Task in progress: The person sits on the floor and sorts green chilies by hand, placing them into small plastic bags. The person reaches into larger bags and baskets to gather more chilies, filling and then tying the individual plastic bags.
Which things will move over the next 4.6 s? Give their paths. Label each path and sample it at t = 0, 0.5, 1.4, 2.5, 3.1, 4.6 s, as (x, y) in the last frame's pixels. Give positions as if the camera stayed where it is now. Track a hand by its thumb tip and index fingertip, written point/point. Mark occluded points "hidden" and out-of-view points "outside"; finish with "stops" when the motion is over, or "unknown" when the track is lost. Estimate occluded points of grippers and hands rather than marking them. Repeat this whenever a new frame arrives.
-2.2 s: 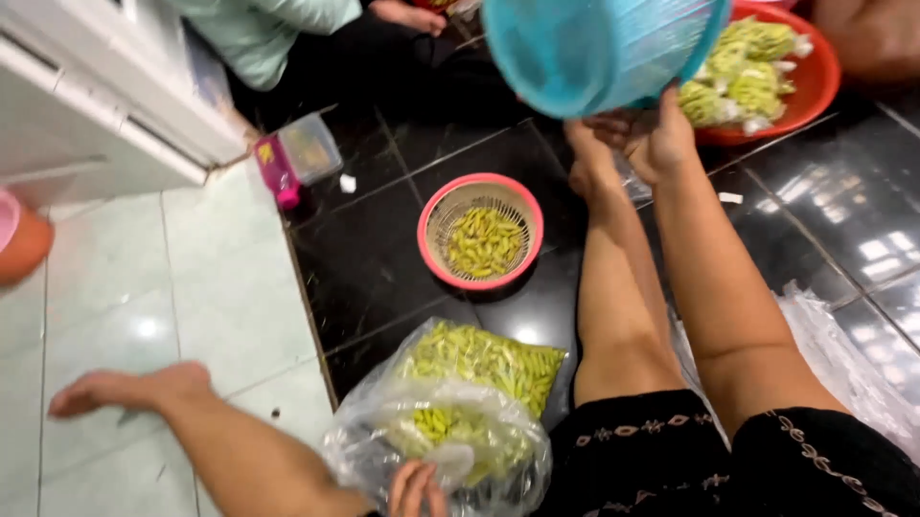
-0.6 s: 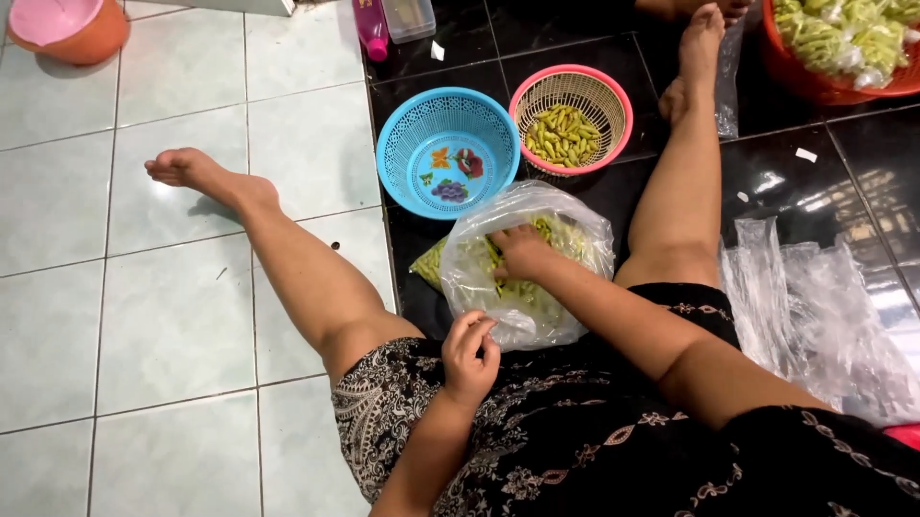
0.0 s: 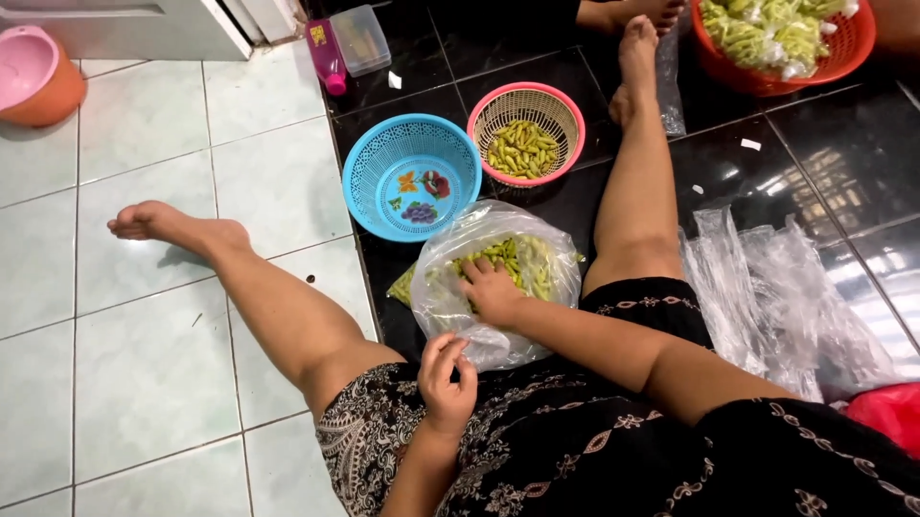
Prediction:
small clear plastic bag: (482, 345) (492, 289) (487, 308) (492, 300) (495, 290) (456, 298)
left hand: (461, 355)/(466, 341) (479, 300)/(480, 282) (476, 325)/(470, 300) (492, 313)/(482, 291) (498, 308)/(483, 282) (439, 315)/(428, 280)
right hand: (479, 312)/(458, 279) (479, 295)/(481, 292) (507, 232)/(497, 249) (535, 228)/(508, 237) (536, 236)/(519, 244) (497, 262)/(489, 264)

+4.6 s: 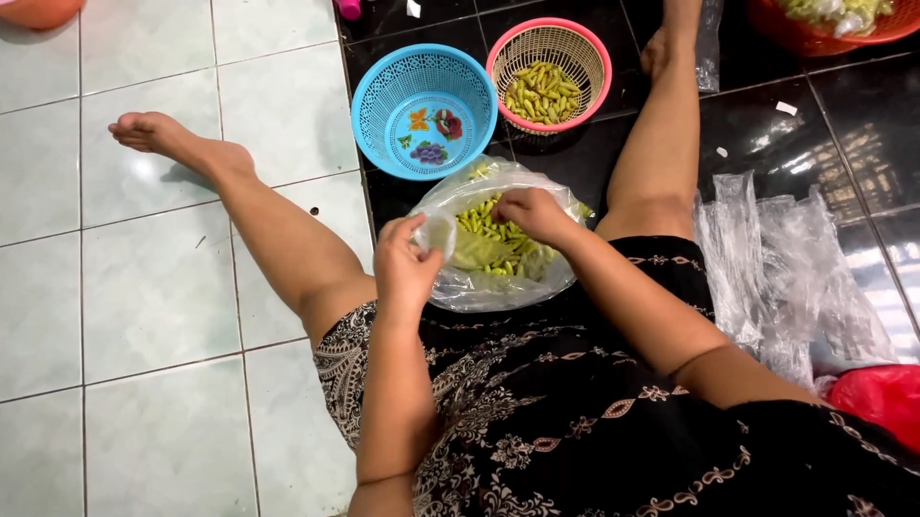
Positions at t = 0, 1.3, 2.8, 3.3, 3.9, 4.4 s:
small clear plastic bag: (454, 241) (451, 245) (450, 245) (452, 245) (468, 238) (476, 239)
handful of green chilies: hidden hidden (500, 233) (500, 232) (519, 213) (508, 213)
left hand: (435, 257)/(427, 221) (437, 262)/(430, 227) (439, 261)/(433, 227) (448, 261)/(439, 226) (474, 259)/(462, 225) (485, 256)/(472, 221)
right hand: (500, 210)/(492, 211) (492, 276)/(477, 232) (493, 221)/(490, 211) (508, 194)/(487, 209) (532, 179)/(508, 178) (525, 177)/(516, 179)

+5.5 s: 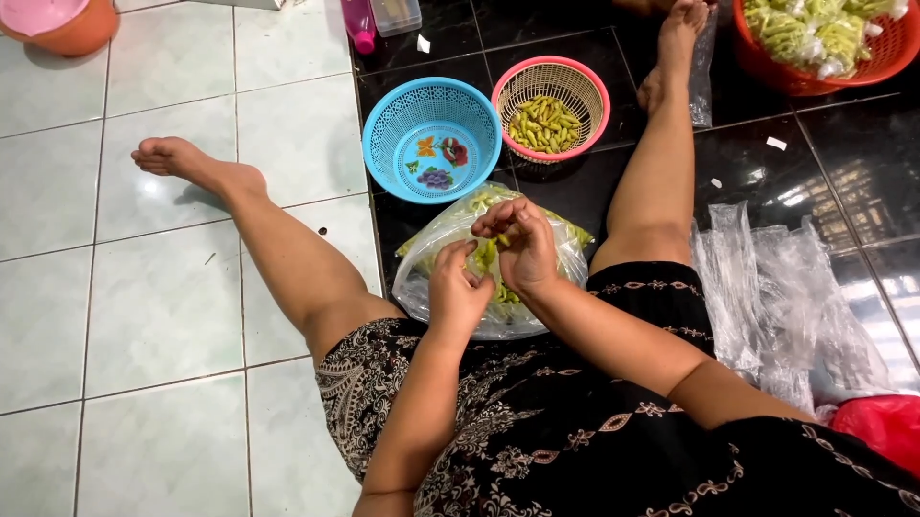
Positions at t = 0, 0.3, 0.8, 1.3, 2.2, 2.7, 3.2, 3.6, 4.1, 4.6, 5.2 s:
small clear plastic bag: (483, 258) (482, 260) (461, 247) (442, 255) (450, 253) (452, 257) (460, 253) (467, 256) (489, 266) (489, 266) (477, 266)
handful of green chilies: hidden hidden hidden hidden hidden hidden (502, 269) (515, 256) (513, 224) (498, 225) hidden
left hand: (487, 280)/(474, 248) (480, 278)/(470, 245) (437, 262)/(433, 223) (425, 269)/(418, 232) (442, 268)/(436, 232) (443, 272)/(438, 234) (448, 272)/(445, 234) (455, 274)/(453, 234) (486, 280)/(481, 247) (485, 283)/(484, 249) (479, 281)/(473, 247)
right hand: (522, 211)/(506, 216) (512, 214)/(501, 220) (489, 237)/(492, 233) (504, 302)/(486, 257) (495, 284)/(491, 280) (495, 293)/(491, 283) (498, 252)/(490, 247) (519, 226)/(512, 235) (519, 207)/(515, 206) (519, 220)/(509, 218) (487, 265)/(490, 271)

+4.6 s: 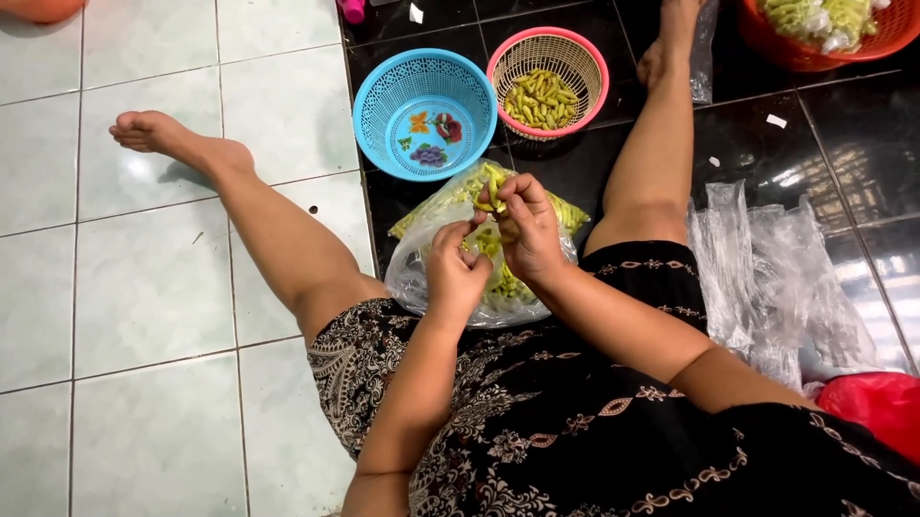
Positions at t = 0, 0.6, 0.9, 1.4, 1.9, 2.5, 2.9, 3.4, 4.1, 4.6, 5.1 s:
small clear plastic bag: (483, 244) (470, 245) (473, 248) (477, 245) (473, 246) (467, 243) (465, 230) (473, 231) (503, 206) (497, 276) (518, 270)
left hand: (479, 261)/(478, 227) (473, 260)/(466, 225) (474, 261)/(470, 224) (471, 262)/(464, 225) (460, 248)/(453, 231) (434, 243)/(439, 233) (401, 219)/(398, 215) (447, 234)/(417, 208) (120, 177)/(144, 159) (273, 106)/(273, 93) (519, 288)/(504, 278)
right hand: (514, 196)/(504, 195) (481, 243)/(484, 249) (485, 244)/(479, 243) (496, 225)/(481, 206) (485, 233)/(478, 211) (486, 262)/(470, 184) (490, 201)/(475, 207) (477, 201)/(480, 201) (501, 310)/(433, 327) (540, 211)/(545, 216) (641, 217)/(635, 197)

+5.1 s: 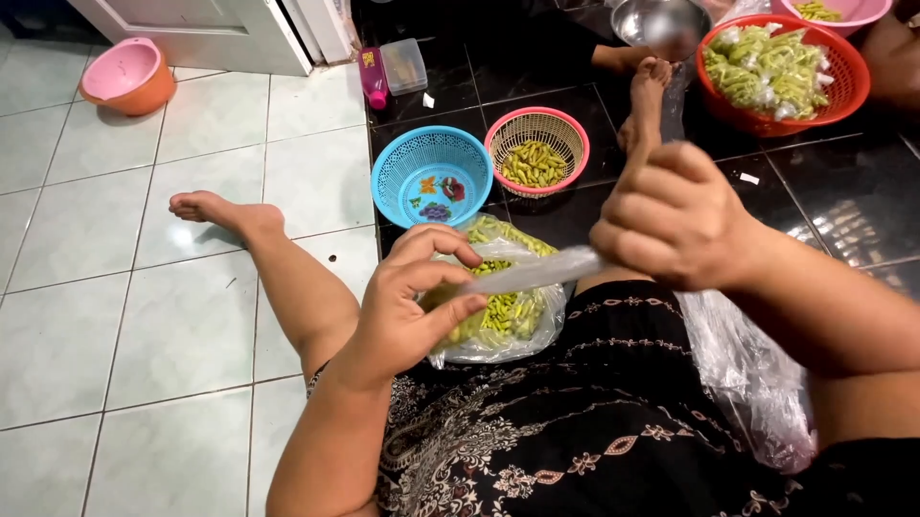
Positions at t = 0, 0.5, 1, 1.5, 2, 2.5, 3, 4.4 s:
small clear plastic bag: (496, 284) (450, 233) (484, 294) (499, 325) (513, 323) (491, 313) (510, 311) (484, 298)
left hand: (497, 300)/(485, 292) (455, 211)/(448, 213) (488, 277)/(477, 276) (505, 315)/(491, 308) (520, 322)/(496, 315) (493, 297)/(488, 302) (487, 289)/(491, 289) (482, 304)/(469, 292)
right hand: (593, 236)/(592, 224) (447, 245)/(453, 258) (490, 270)/(502, 264) (502, 292)/(509, 287) (515, 312)/(495, 292) (518, 319)/(500, 299) (495, 293)/(506, 296) (485, 272)/(492, 273)

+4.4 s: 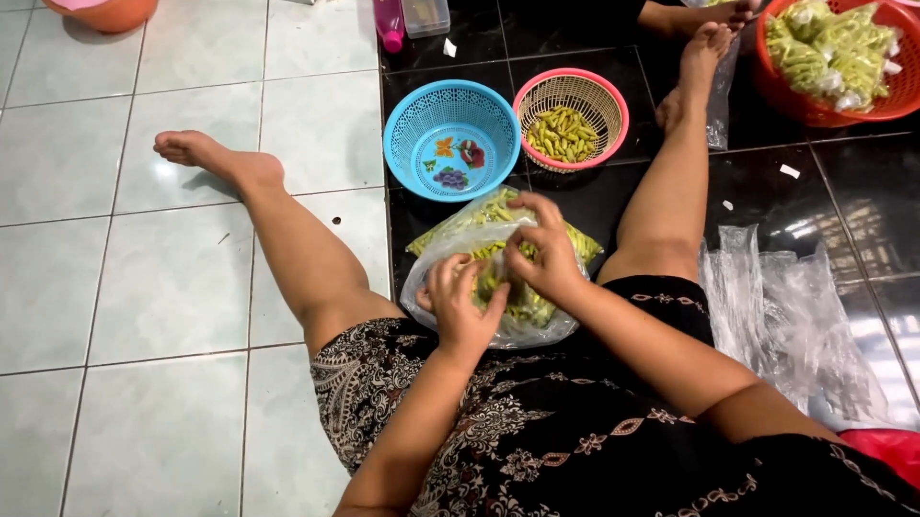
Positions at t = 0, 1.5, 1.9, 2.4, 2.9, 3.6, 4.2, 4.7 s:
large clear bag of green chilies: (500, 269) (501, 276) (510, 239) (522, 256) (520, 255) (521, 261) (518, 233) (520, 229)
small clear plastic bag: (503, 277) (465, 173) stops
left hand: (499, 282)/(487, 268) (438, 301)/(427, 302) (399, 238)/(403, 251) (430, 270)/(432, 275) (409, 236)/(422, 262) (443, 252)/(436, 240) (453, 255)/(448, 256) (460, 267)/(458, 270)
right hand: (506, 248)/(514, 250) (561, 254)/(584, 219) (606, 195)/(603, 196) (614, 210)/(612, 205) (601, 207)/(600, 214) (556, 207)/(566, 200) (529, 270)/(530, 265) (499, 318)/(493, 315)

